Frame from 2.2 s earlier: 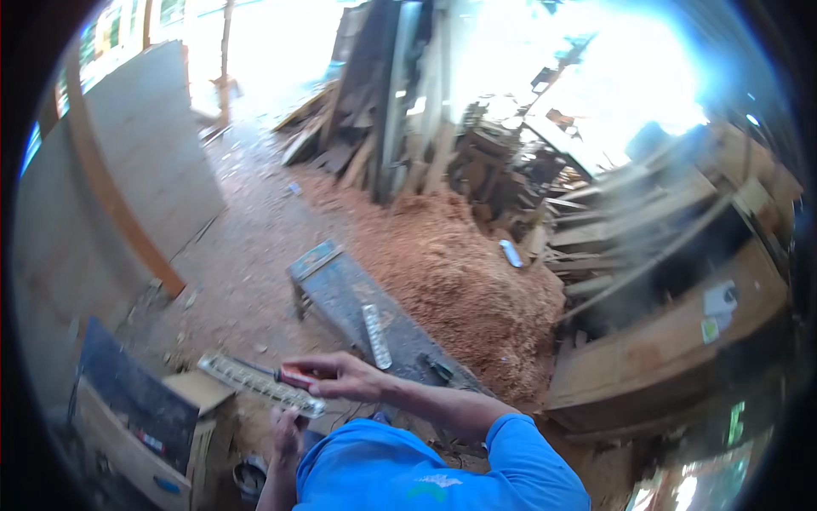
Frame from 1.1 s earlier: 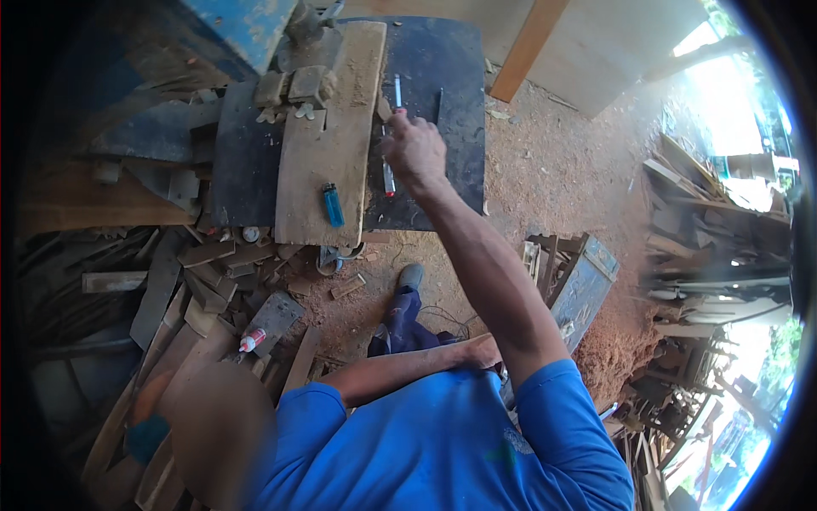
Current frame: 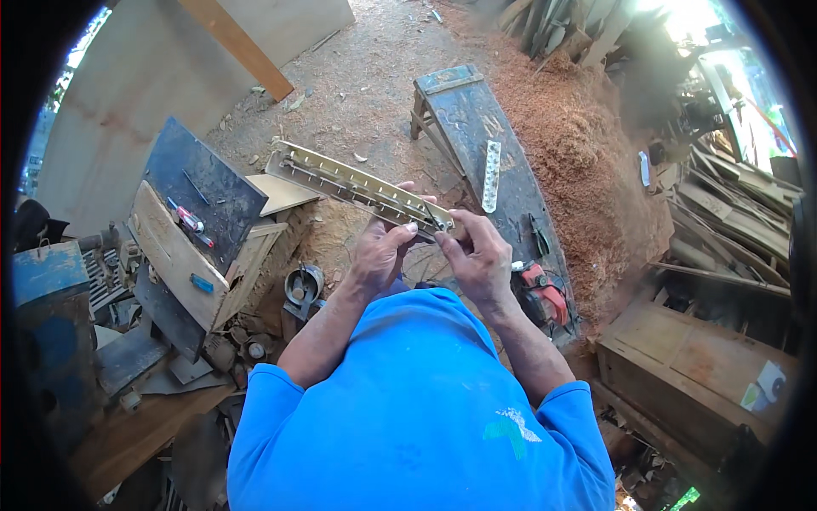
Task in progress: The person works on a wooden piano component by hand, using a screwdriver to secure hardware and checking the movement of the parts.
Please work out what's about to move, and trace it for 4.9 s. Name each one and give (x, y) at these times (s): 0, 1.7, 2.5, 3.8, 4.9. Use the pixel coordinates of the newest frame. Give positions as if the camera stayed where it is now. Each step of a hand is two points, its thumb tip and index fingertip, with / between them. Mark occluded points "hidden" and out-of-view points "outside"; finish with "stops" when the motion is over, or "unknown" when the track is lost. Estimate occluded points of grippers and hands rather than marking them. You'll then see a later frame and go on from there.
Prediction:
long metal hinge mechanism with pins: (357, 189) (395, 316) (399, 334) (404, 320) (379, 343)
left hand: (414, 229)/(413, 186) (404, 251)/(429, 262) (423, 296)/(450, 288) (450, 297)/(442, 305) (418, 317)/(445, 316)
right hand: (443, 238)/(452, 219) (470, 255)/(455, 251) (471, 282)/(441, 282) (462, 298)/(457, 281) (464, 303)/(461, 296)

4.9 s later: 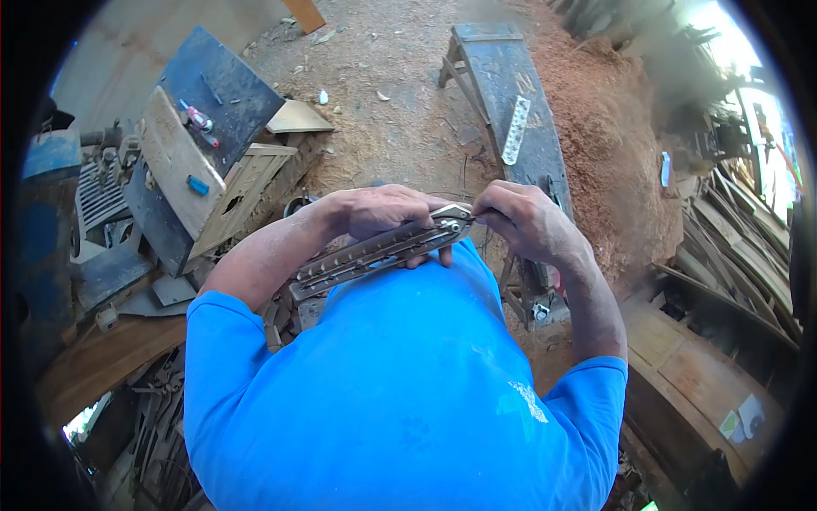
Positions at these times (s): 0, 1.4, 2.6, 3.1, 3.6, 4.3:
long metal hinge mechanism with pins: (380, 253) (390, 270) (399, 268) (399, 272) (398, 270) (378, 280)
left hand: (431, 226)/(459, 235) (430, 241)/(470, 232) (436, 239)/(483, 224) (441, 237)/(486, 217) (471, 217)/(487, 236) (484, 233)/(488, 237)
right hand: (484, 221)/(482, 212) (487, 217)/(484, 206) (496, 220)/(492, 205) (514, 218)/(507, 207) (503, 221)/(503, 209) (500, 229)/(497, 218)

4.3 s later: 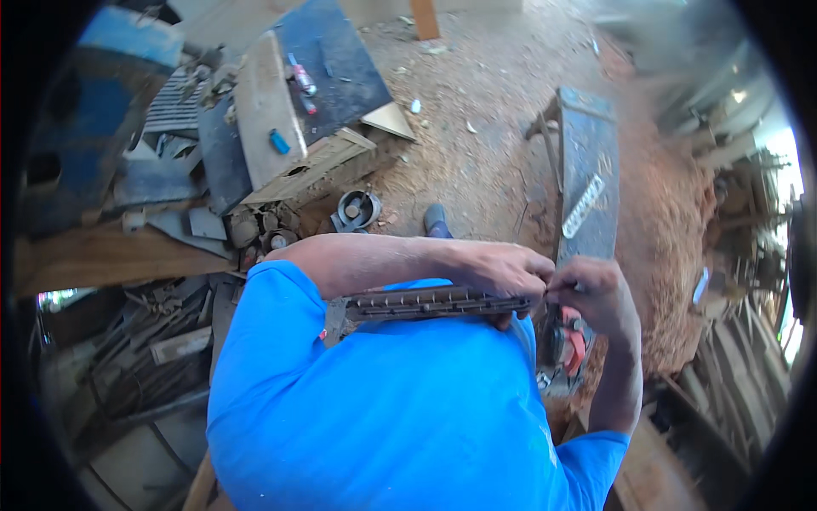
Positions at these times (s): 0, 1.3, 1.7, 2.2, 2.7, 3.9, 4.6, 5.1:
long metal hinge mechanism with pins: (431, 304) (423, 292) (511, 226) (555, 142) (558, 136) hidden (595, 133) (595, 133)
left hand: (541, 299)/(541, 302) (515, 266)/(526, 264) (561, 227)/(556, 230) (573, 177)/(572, 179) (579, 160)/(584, 165) (545, 167)/(543, 173) (557, 126)/(560, 119) (557, 159)/(560, 160)
right hand: (553, 299)/(555, 289) (550, 293)/(566, 271) (563, 254)/(581, 229) (502, 276)/(507, 280) (548, 197)/(546, 207) (421, 115)/(417, 129) (433, 98)/(432, 103) (445, 154)/(444, 157)

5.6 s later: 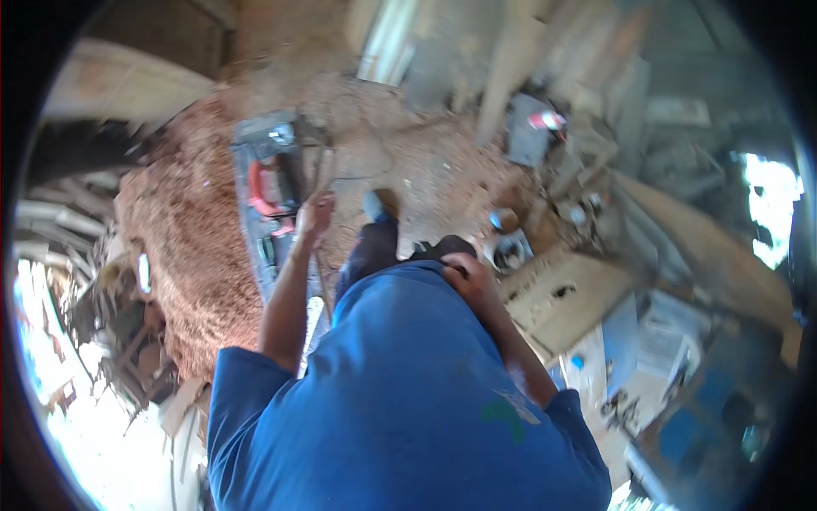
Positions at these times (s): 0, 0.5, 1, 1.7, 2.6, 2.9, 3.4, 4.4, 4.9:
left hand: (331, 203)/(332, 198) (300, 259)/(304, 260) (301, 103)/(302, 101) (282, 141)/(291, 144) (236, 5)/(237, 10) outside (173, 22)/(175, 19) (288, 60)/(301, 64) (198, 137)/(207, 144)
right hand: (446, 271)/(446, 262) (388, 129)/(387, 124) (362, 16)/(363, 15) (311, 6)/(312, 9) (289, 26)/(299, 29) (282, 76)/(287, 80) outside unknown

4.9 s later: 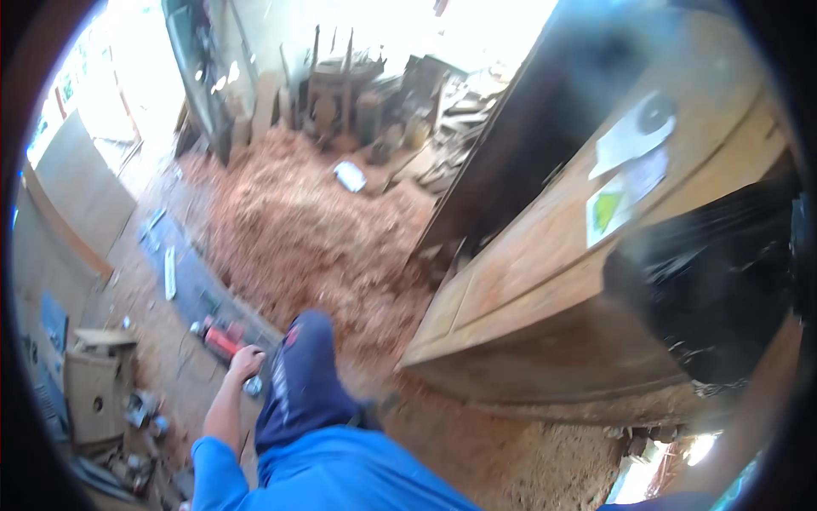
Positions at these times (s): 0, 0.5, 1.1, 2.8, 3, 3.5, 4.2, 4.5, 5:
left hand: (265, 353)/(264, 351) (536, 160)/(549, 151) unknown

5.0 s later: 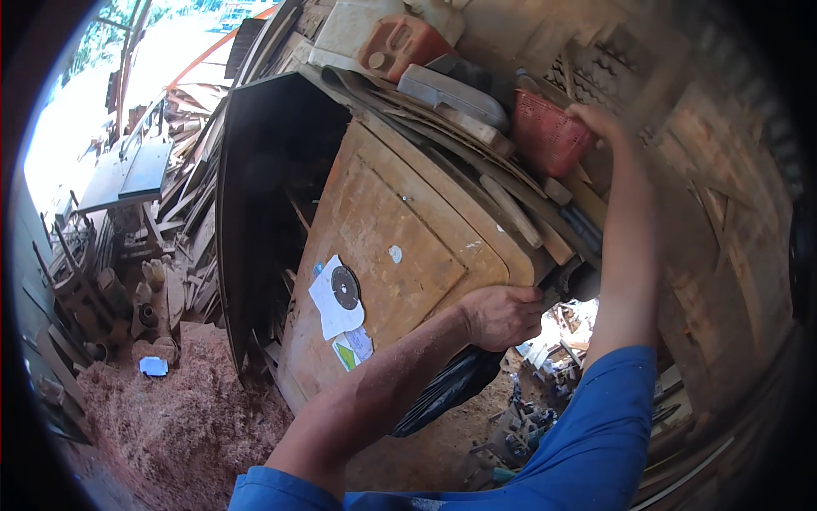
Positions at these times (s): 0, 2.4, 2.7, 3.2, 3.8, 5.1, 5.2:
left hand: (518, 337)/(523, 327) (500, 316)/(521, 311) (494, 319)/(516, 312) (512, 349)/(531, 333) outside outside outside
right hand: (567, 112)/(572, 120) (306, 488)/(305, 490) (303, 489)/(303, 491) (311, 487)/(314, 481) (391, 483)/(395, 480) outside/(340, 503) outside

